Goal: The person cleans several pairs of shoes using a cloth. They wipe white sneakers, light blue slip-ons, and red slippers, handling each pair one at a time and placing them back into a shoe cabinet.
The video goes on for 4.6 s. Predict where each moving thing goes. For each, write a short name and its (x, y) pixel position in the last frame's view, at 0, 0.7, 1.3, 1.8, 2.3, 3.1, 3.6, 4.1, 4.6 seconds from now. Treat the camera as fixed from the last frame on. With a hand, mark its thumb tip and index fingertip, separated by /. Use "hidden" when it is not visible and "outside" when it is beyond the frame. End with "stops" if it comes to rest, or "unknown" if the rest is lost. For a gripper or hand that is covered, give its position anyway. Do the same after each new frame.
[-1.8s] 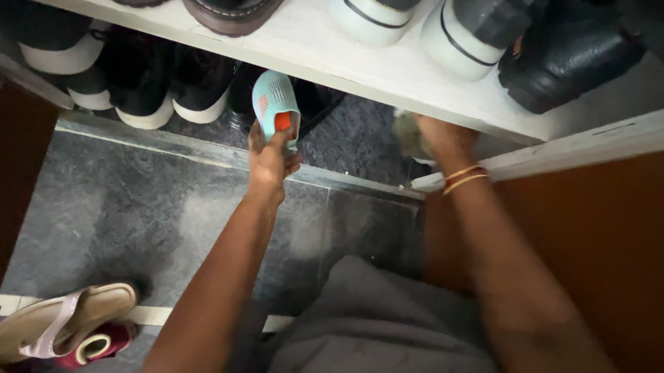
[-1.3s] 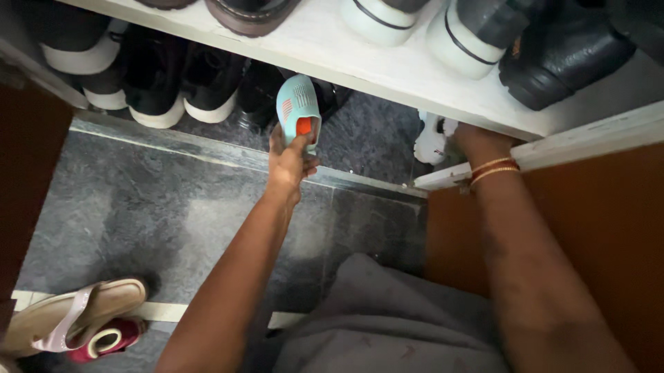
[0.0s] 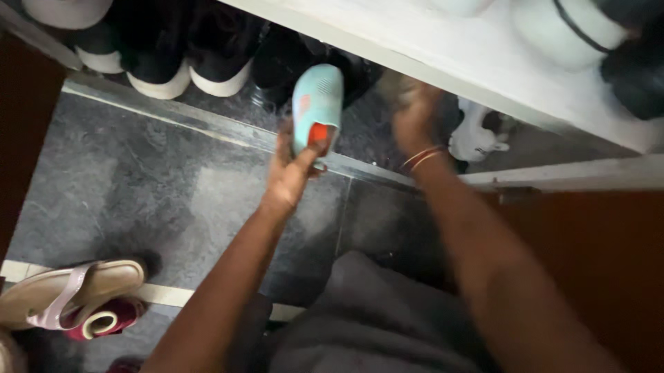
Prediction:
olive green cloth: (392, 91) (340, 207) (383, 137) (373, 131) (343, 167) outside outside outside outside
light blue slip-on shoe: (317, 109) (348, 125) (391, 107) (391, 106) (411, 98) stops
left hand: (320, 146)/(296, 122) (352, 144)/(321, 128) (356, 174)/(333, 148) (318, 160)/(312, 104) (282, 177)/(270, 156) outside outside outside outside
right hand: (397, 96)/(405, 77) (338, 183)/(354, 153) (391, 108)/(405, 99) (380, 100)/(409, 89) (339, 143)/(354, 134) outside/(432, 354) outside outside outside

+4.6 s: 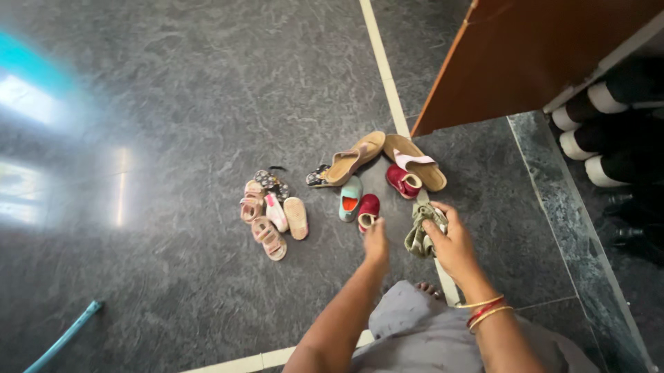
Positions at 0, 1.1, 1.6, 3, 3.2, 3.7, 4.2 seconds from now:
olive green cloth: (423, 228) (456, 205) outside outside outside outside outside
light blue slip-on shoe: (350, 199) (337, 231) outside outside outside outside outside
left hand: (383, 217)/(383, 215) (341, 234)/(331, 237) (642, 251)/(626, 244) outside outside outside outside
right hand: (425, 223)/(430, 206) (464, 195)/(466, 186) outside outside outside outside outside

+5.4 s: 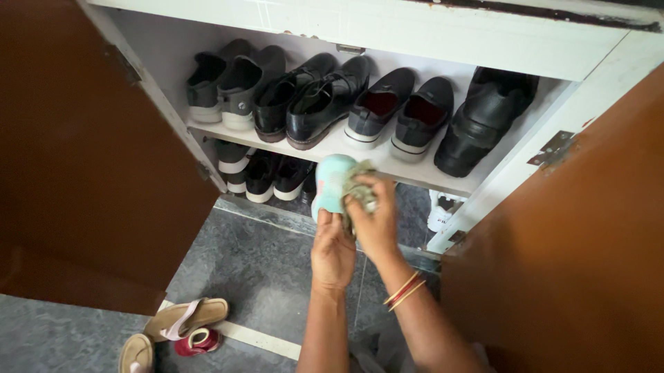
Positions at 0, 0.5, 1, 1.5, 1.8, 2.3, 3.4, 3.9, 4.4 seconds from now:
olive green cloth: (360, 190) (389, 172) (369, 195) (365, 194) (315, 227) (319, 205) (320, 238) (312, 220) (354, 222)
light blue slip-on shoe: (332, 186) (356, 190) (337, 191) (337, 197) (300, 195) (306, 192) (273, 207) (310, 197) (328, 209)
left hand: (335, 221)/(335, 195) (326, 216)/(361, 198) (296, 216)/(330, 205) (319, 207)/(318, 187) (286, 216)/(298, 196) (300, 218)/(317, 205) (277, 213)/(263, 211) (310, 221)/(323, 208) (288, 210)/(305, 205)
right hand: (349, 199)/(357, 182) (383, 182)/(393, 162) (346, 201)/(357, 177) (347, 192)/(356, 175) (309, 249)/(302, 231) (313, 225)/(312, 205) (316, 232)/(317, 219) (304, 225)/(312, 183) (331, 218)/(339, 202)

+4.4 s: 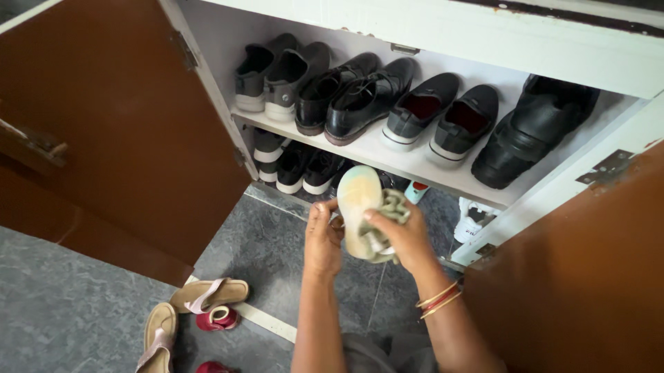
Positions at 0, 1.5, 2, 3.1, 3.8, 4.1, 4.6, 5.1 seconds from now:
olive green cloth: (386, 223) (340, 225) (360, 224) (376, 198) (376, 197) (351, 230) (368, 201) (344, 225)
light blue slip-on shoe: (360, 207) (310, 209) (313, 206) (353, 217) (336, 217) (321, 209) (360, 215) (333, 194)
left hand: (321, 203)/(338, 200) (296, 209)/(305, 214) (286, 210)/(314, 190) (324, 209)/(347, 193) (305, 208)/(340, 201) (294, 209)/(325, 197) (340, 206)/(363, 201) (317, 206)/(333, 198)
right hand: (364, 216)/(372, 201) (327, 251)/(338, 216) (341, 229)/(345, 207) (368, 194)/(377, 176) (373, 205)/(374, 173) (356, 240)/(344, 215) (369, 220)/(359, 193) (350, 240)/(330, 221)

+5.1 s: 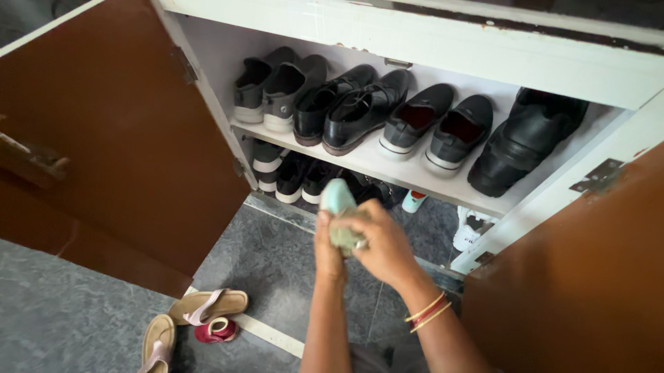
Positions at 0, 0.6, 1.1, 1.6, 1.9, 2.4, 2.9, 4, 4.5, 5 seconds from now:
olive green cloth: (348, 232) (334, 246) (361, 251) (354, 241) (336, 232) (281, 250) (260, 293) (344, 255) hidden hidden
light blue slip-on shoe: (337, 202) (295, 214) (316, 210) (325, 201) (329, 190) (262, 209) (227, 231) (327, 218) (304, 245) (324, 273)
left hand: (321, 214)/(337, 206) (277, 228)/(300, 210) (295, 215)/(315, 199) (311, 221)/(302, 211) (311, 233)/(298, 220) (270, 241)/(249, 239) (235, 265)/(227, 243) (298, 273)/(287, 262) (289, 254)/(281, 246) (284, 279)/(276, 275)
right hand: (353, 248)/(334, 229) (339, 254)/(328, 227) (359, 263)/(340, 211) (349, 248)/(349, 224) (329, 238)/(334, 217) (271, 255)/(273, 242) (270, 291)/(248, 265) (343, 255)/(343, 233) (331, 269)/(322, 256) (335, 270)/(331, 259)

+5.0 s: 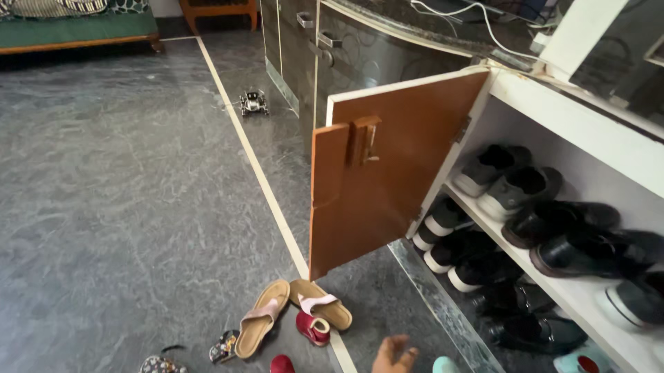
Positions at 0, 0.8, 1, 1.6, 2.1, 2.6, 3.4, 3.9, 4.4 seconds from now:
olive green cloth: hidden outside outside outside outside outside (317, 355) (332, 360) (453, 353)
light blue slip-on shoe: (445, 366) outside outside outside outside outside stops
small red slipper: (313, 327) (313, 327) (313, 327) (313, 327) (313, 327) (313, 327) (313, 327) (324, 331) (398, 329)
left hand: (416, 345)/(405, 333) outside outside outside outside outside (301, 362)/(300, 358) (303, 353)/(300, 352) (392, 320)/(391, 304)
right hand: (459, 372)/(458, 358) outside outside outside outside outside (320, 361)/(315, 330) (333, 358)/(331, 345) (457, 357)/(445, 326)

